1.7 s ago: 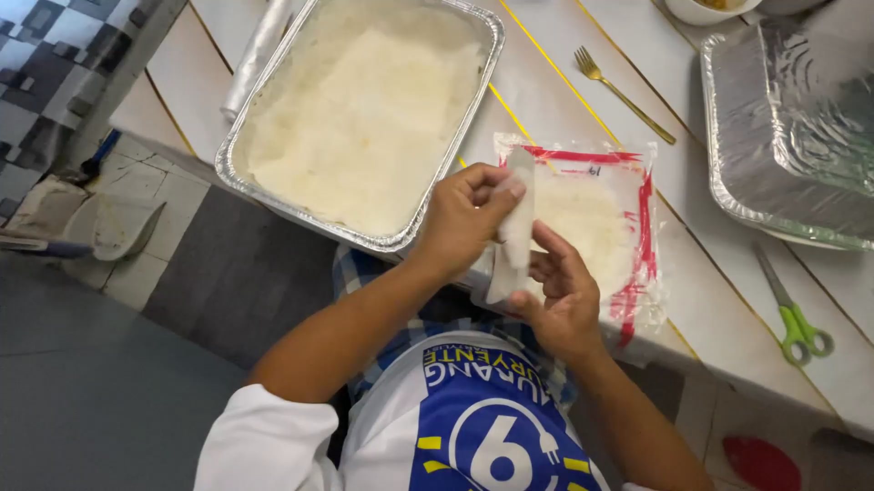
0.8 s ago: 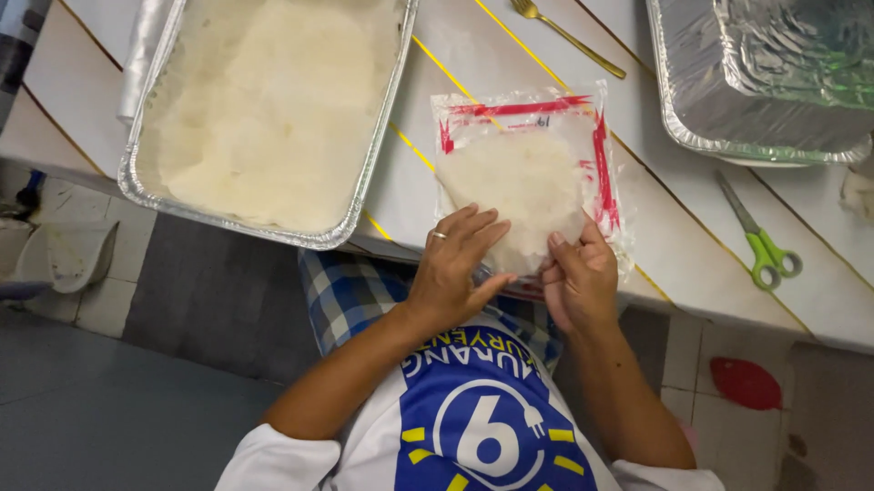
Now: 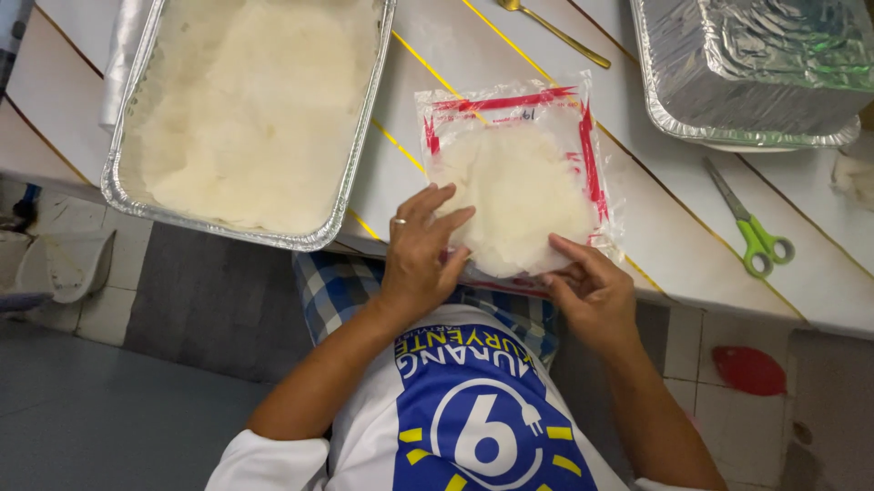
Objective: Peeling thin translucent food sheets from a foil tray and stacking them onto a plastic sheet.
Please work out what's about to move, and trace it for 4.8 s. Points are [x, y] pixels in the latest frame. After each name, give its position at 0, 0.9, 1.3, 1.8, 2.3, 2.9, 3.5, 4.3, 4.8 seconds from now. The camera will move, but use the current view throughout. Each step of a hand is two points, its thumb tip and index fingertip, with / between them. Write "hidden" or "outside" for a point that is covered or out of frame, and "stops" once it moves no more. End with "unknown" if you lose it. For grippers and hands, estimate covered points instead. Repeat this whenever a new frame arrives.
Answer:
left hand: [469, 245]/[472, 211] [480, 283]/[486, 299] [486, 284]/[486, 286] [480, 280]/[482, 280] [486, 283]/[490, 282] [492, 290]/[497, 293] [489, 293]/[496, 290] [491, 296]/[496, 294] [483, 286]/[488, 286]
right hand: [545, 283]/[554, 236] [541, 291]/[543, 275] [523, 303]/[527, 283] [516, 296]/[520, 290] [506, 307]/[523, 291] [494, 297]/[511, 282] [493, 293]/[499, 285] [500, 289]/[505, 281] [509, 301]/[514, 301]

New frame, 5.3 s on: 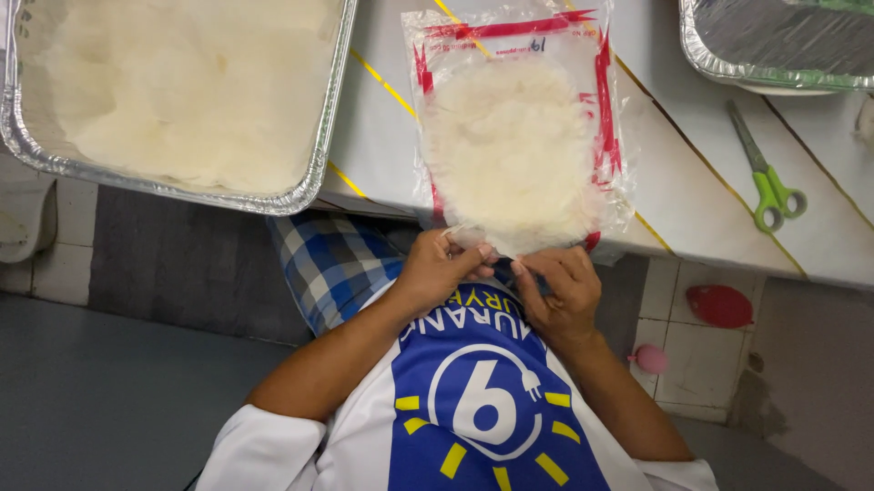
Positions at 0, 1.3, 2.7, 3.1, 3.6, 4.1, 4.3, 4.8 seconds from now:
right hand: [516, 262]/[518, 261] [502, 253]/[506, 251] [502, 253]/[503, 252] [500, 252]/[503, 251] [492, 247]/[491, 242] [500, 245]/[498, 242] stops

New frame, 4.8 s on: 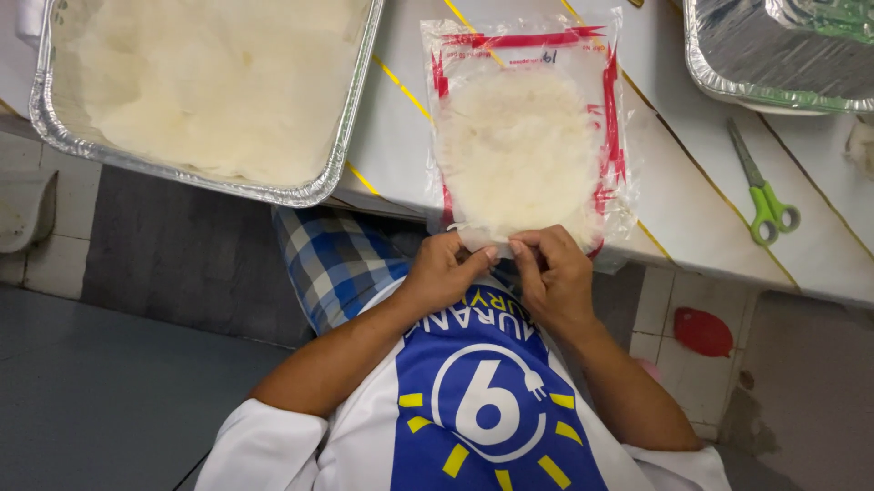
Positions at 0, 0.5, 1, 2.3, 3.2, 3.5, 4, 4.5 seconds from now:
thin round translucent food wrapper: [520, 161] [519, 161] [519, 160] [526, 159] [530, 157] [537, 157] [542, 160] [547, 157]
left hand: [496, 248]/[495, 252] [497, 245]/[499, 246] [493, 244]/[496, 243] [508, 244]/[503, 246] [506, 243]/[503, 247] [519, 275]/[499, 280] [537, 218]/[542, 208] [564, 188]/[560, 187]
right hand: [511, 241]/[510, 239] [501, 245]/[505, 237] [511, 236]/[513, 235] [566, 238]/[566, 230] [562, 234]/[556, 225] [565, 226]/[560, 221] [561, 216]/[557, 216] [576, 192]/[578, 186]

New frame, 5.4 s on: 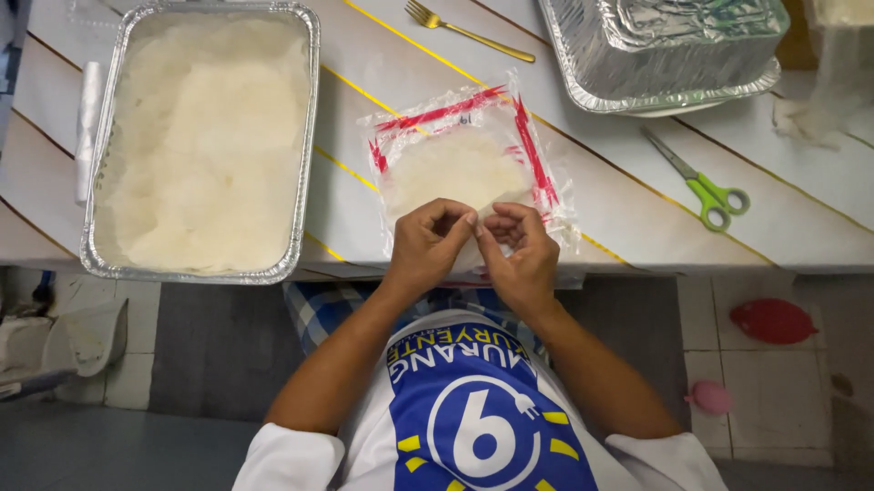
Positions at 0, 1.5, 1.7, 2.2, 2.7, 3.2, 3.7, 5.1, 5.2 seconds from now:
left hand: [478, 217]/[480, 217] [471, 222]/[475, 203] [471, 223]/[478, 206] [465, 221]/[469, 202] [468, 224]/[474, 212] [467, 220]/[472, 207] stops
right hand: [477, 228]/[499, 206] [480, 225]/[504, 202] [481, 223]/[502, 204] [481, 224]/[497, 211] [486, 227]/[495, 212] [481, 222]/[493, 194] [491, 225]/[507, 199] [487, 213]/[498, 200] [483, 213]/[496, 200]

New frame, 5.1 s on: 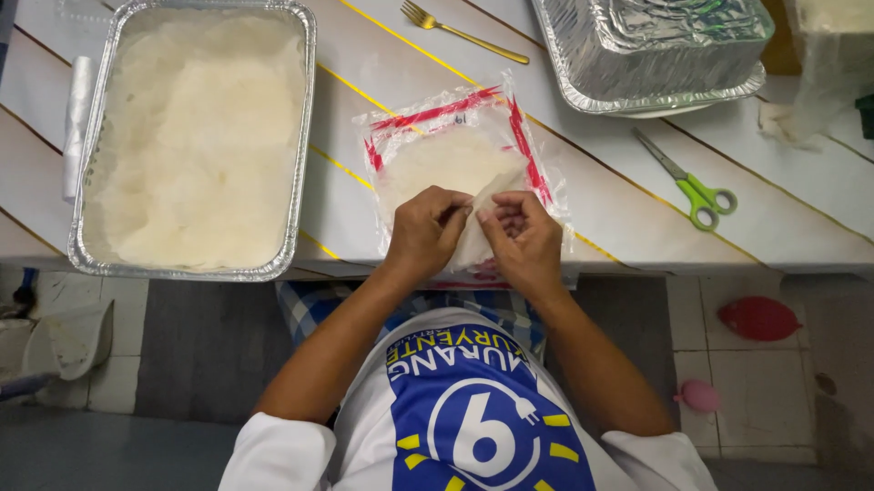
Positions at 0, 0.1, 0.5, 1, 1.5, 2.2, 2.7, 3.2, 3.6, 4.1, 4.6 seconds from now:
left hand: [467, 208]/[470, 201] [468, 209]/[471, 199] [465, 211]/[466, 201] [472, 213]/[471, 196] [466, 204]/[468, 201] [486, 205]/[481, 193] [478, 203]/[481, 194] [480, 201]/[483, 182] [486, 203]/[490, 194] [479, 206]/[486, 180] [481, 203]/[487, 190]
right hand: [485, 211]/[495, 198] [481, 212]/[493, 199] [480, 216]/[484, 211] [480, 218]/[482, 215] [470, 217]/[492, 201] [495, 197]/[496, 203] [506, 191]/[508, 199] [505, 196]/[506, 202] [497, 195]/[510, 186] [492, 192]/[496, 196] [499, 190]/[500, 198]

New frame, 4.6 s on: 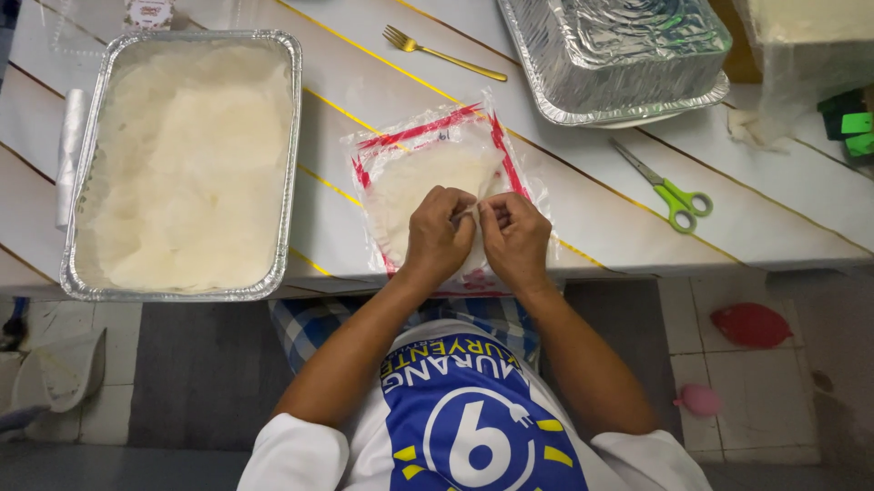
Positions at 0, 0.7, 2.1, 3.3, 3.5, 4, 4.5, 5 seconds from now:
right hand: [483, 202]/[484, 209] [486, 205]/[487, 211] [488, 205]/[486, 206] [480, 206]/[496, 196] [477, 203]/[495, 195] [484, 202]/[483, 203] [491, 199]/[490, 206] [484, 204]/[485, 211]

